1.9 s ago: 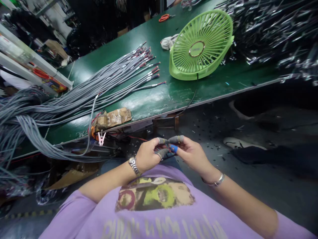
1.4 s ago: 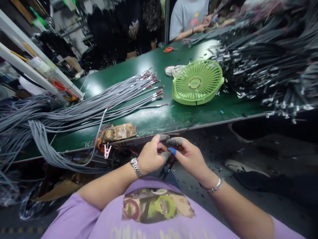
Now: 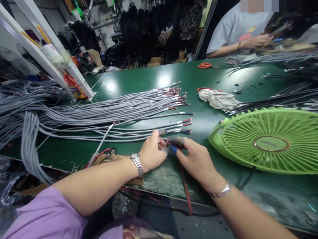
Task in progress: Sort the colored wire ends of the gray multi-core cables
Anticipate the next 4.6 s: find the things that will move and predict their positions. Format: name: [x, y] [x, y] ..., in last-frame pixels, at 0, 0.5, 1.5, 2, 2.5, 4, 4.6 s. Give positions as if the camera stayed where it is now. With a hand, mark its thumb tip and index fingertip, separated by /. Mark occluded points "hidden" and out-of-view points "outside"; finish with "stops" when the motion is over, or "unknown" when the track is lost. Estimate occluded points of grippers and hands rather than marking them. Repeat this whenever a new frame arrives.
black test connector with red leads: [168, 144] [169, 145] [170, 163] [169, 163] [171, 157] [182, 154] [177, 156]
left hand: [168, 150]/[164, 140] [168, 155]/[172, 142] [164, 152]/[171, 139] [165, 152]/[167, 140] [168, 150]/[170, 140] [167, 139]/[162, 126] [165, 150]/[171, 137]
right hand: [176, 146]/[170, 143] [176, 148]/[173, 146] [175, 153]/[173, 153] [176, 154]/[173, 154] [179, 150]/[176, 150] [181, 148]/[179, 150] [178, 153]/[173, 153]

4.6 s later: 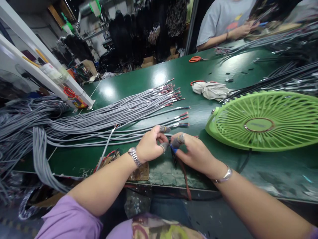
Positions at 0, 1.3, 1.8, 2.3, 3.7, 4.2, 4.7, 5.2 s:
black test connector with red leads: [173, 149] [170, 136] [197, 117] [197, 117] [197, 117] [197, 117] [197, 117] hidden
gray multi-core cable: [107, 145] [107, 145] [107, 145] [107, 145] [98, 197] [87, 218] outside outside
gray multi-core cable: [137, 139] [137, 137] [141, 138] [110, 167] stops
left hand: [165, 146]/[169, 133] [164, 136]/[161, 125] [164, 134]/[161, 123] [133, 233]/[136, 212] [80, 221]/[81, 228] unknown
right hand: [177, 147]/[173, 148] [189, 142]/[180, 149] [195, 216]/[177, 201] outside outside outside/[89, 216] outside outside

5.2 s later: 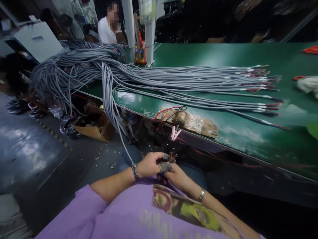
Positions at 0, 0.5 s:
left hand: [174, 167]/[174, 163] [168, 159]/[164, 160]
right hand: [157, 170]/[158, 177] [164, 167]/[163, 168]

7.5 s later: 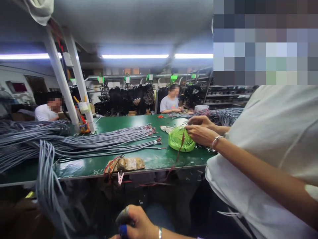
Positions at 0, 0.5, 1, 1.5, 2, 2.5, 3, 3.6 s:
right hand: [122, 232]/[115, 226] [125, 223]/[120, 215] [134, 220]/[129, 213] [141, 210]/[135, 213] [139, 226]/[143, 229] [143, 207]/[145, 217] [140, 221]/[145, 228] [140, 226]/[148, 231]

